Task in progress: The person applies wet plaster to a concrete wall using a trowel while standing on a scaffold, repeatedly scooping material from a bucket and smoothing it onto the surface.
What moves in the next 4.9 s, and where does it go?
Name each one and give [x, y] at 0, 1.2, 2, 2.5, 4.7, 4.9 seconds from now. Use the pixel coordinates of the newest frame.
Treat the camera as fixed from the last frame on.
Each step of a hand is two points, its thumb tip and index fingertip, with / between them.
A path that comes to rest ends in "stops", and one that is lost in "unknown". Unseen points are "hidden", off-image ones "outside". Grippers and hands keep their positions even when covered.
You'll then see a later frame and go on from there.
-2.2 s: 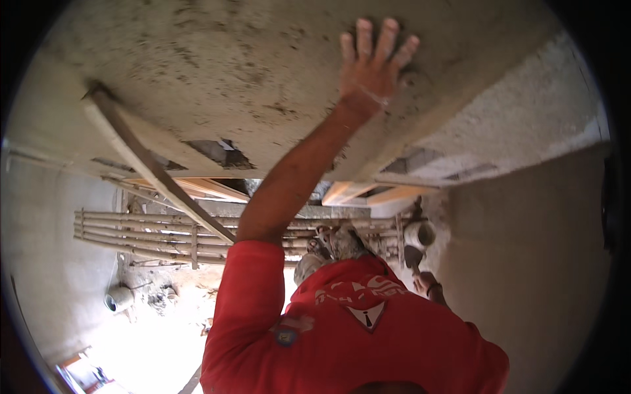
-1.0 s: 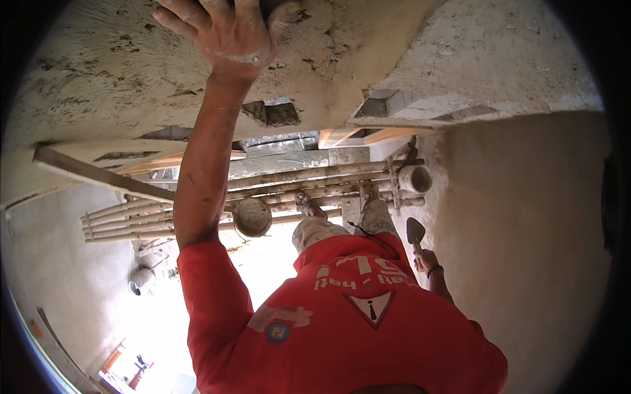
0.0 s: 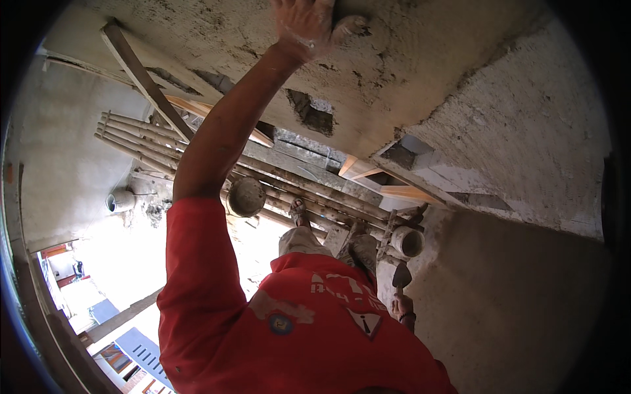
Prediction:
wooden-handled metal trowel: [400, 284] [426, 280] [397, 219] [371, 205] hidden hidden
dark mortar bucket with wire handle: [246, 196] [246, 196] [246, 196] [246, 196] [288, 204] [304, 202]
right hand: [395, 294]/[395, 298] [423, 293]/[425, 297] [402, 240]/[402, 233] [386, 221]/[387, 215] [374, 221]/[378, 214] [375, 221]/[378, 214]

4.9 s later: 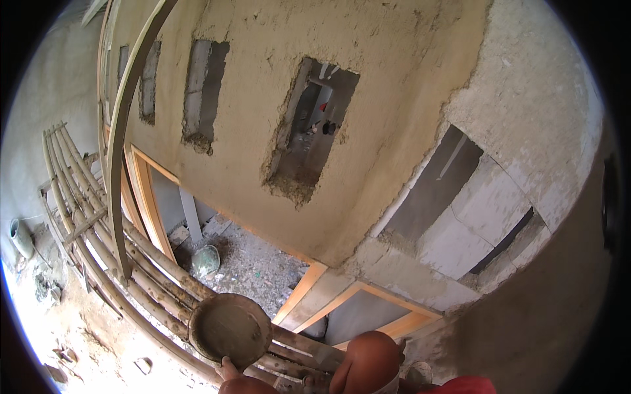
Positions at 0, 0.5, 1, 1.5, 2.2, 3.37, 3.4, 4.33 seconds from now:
wooden-handled metal trowel: hidden [309, 323] [266, 309] [256, 338] stops
white plastic pail: [419, 374] [419, 374] [419, 374] [419, 374] [419, 374] [419, 374] [419, 374] [420, 343]
left hand: [219, 354]/[222, 351] [226, 347]/[216, 351] [227, 354]/[203, 350] [221, 351]/[215, 342] [214, 340]/[213, 333] [201, 351]/[202, 341] [203, 351]/[203, 341] [214, 338]/[214, 324]
right hand: [360, 360]/[362, 348] [344, 345]/[344, 329] [282, 311]/[276, 302] [275, 340]/[271, 332] [273, 334]/[262, 329] [429, 385]/[443, 384] [427, 391]/[441, 393] [423, 360]/[428, 356]

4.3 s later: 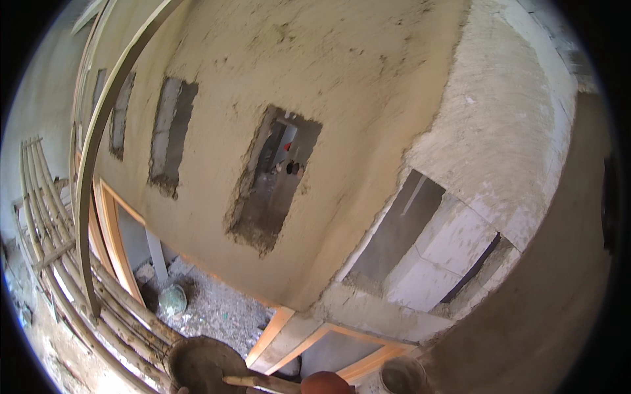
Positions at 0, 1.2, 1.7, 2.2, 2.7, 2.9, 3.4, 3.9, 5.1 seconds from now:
white plastic pail: [399, 376] [237, 337] [229, 342] [236, 340] [319, 354] [360, 376] outside hidden hidden
left hand: [188, 382]/[186, 368] [187, 384]/[183, 374] [187, 383]/[182, 372] [187, 384]/[183, 375] [182, 386]/[184, 382] outside/[180, 390] [182, 387]/[185, 383] [185, 390]/[185, 383] [218, 393]/[202, 385]
right hand: [405, 391]/[410, 386] [250, 307]/[233, 297] [234, 312]/[216, 305] [247, 311]/[229, 303] [357, 349]/[355, 341] [386, 377]/[388, 368] outside [379, 381]/[382, 369] [242, 381]/[240, 377]

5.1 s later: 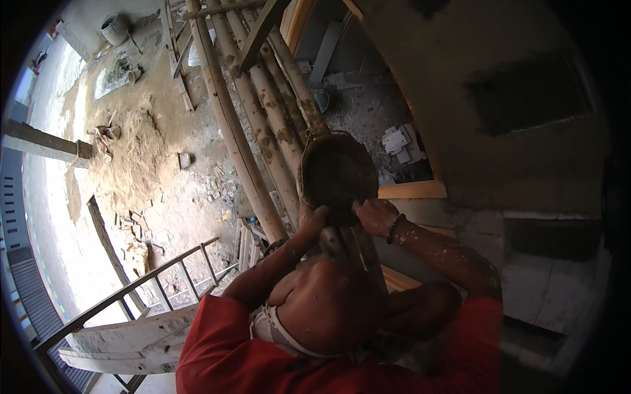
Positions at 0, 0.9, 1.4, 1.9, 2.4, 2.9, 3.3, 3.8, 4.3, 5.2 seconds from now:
wooden-handled metal trowel: [351, 205] [353, 198] [353, 170] [347, 186] [342, 166] [353, 184] [342, 206] [368, 169] [347, 198] [332, 179]
left hand: [326, 209]/[315, 190] [315, 201]/[314, 190] [321, 197]/[309, 188] [324, 196]/[315, 183] [309, 208]/[313, 201] [316, 199]/[316, 192] [318, 202]/[314, 190] [316, 200]/[316, 190] [312, 202]/[312, 196] [322, 195]/[312, 183]
right hand: [364, 216]/[363, 211] [371, 202]/[370, 200] [368, 173]/[368, 170] [355, 197]/[357, 195] [360, 166]/[360, 163] [366, 196]/[366, 192] [351, 214]/[353, 216] [380, 177]/[378, 169] [363, 207]/[360, 204] [346, 182]/[345, 178]

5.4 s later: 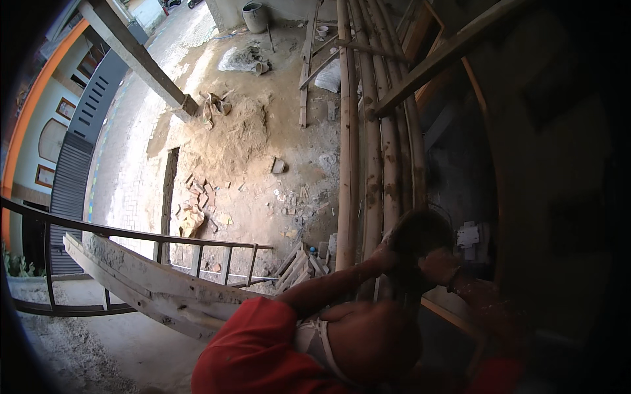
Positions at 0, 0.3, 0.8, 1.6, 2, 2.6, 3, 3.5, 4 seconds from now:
wooden-handled metal trowel: [416, 260] [444, 231] [422, 245] [430, 259] [418, 257] [413, 259] [432, 240] [423, 261] [438, 248]
left hand: [397, 255]/[391, 240] [389, 259]/[387, 257] [385, 253]/[387, 252] [389, 253]/[392, 255] [387, 257]/[391, 249] [384, 257]/[385, 248] [389, 259]/[389, 256] [386, 262]/[387, 259] [391, 260]/[389, 255]
right hand: [426, 263]/[427, 260] [452, 244]/[452, 240] [424, 265]/[424, 260] [433, 268]/[435, 266] [416, 271]/[420, 266] [419, 275]/[420, 270] [435, 256]/[436, 255] [418, 278]/[421, 279] [440, 262]/[440, 258]

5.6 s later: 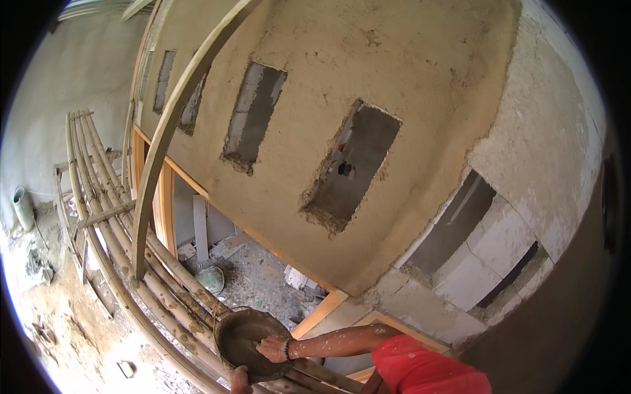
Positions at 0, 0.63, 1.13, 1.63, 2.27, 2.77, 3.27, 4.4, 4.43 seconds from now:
wooden-handled metal trowel: [252, 345] [262, 338] [262, 326] [267, 323] [266, 353] [282, 320] [307, 363] [259, 330] [254, 336]
right hand: [268, 351]/[270, 350] [277, 353]/[278, 351] [276, 339]/[275, 336] [275, 330]/[277, 328] [274, 353]/[276, 353] [301, 330]/[297, 323] [329, 369]/[332, 373] [268, 344]/[269, 342] [266, 347]/[267, 345]

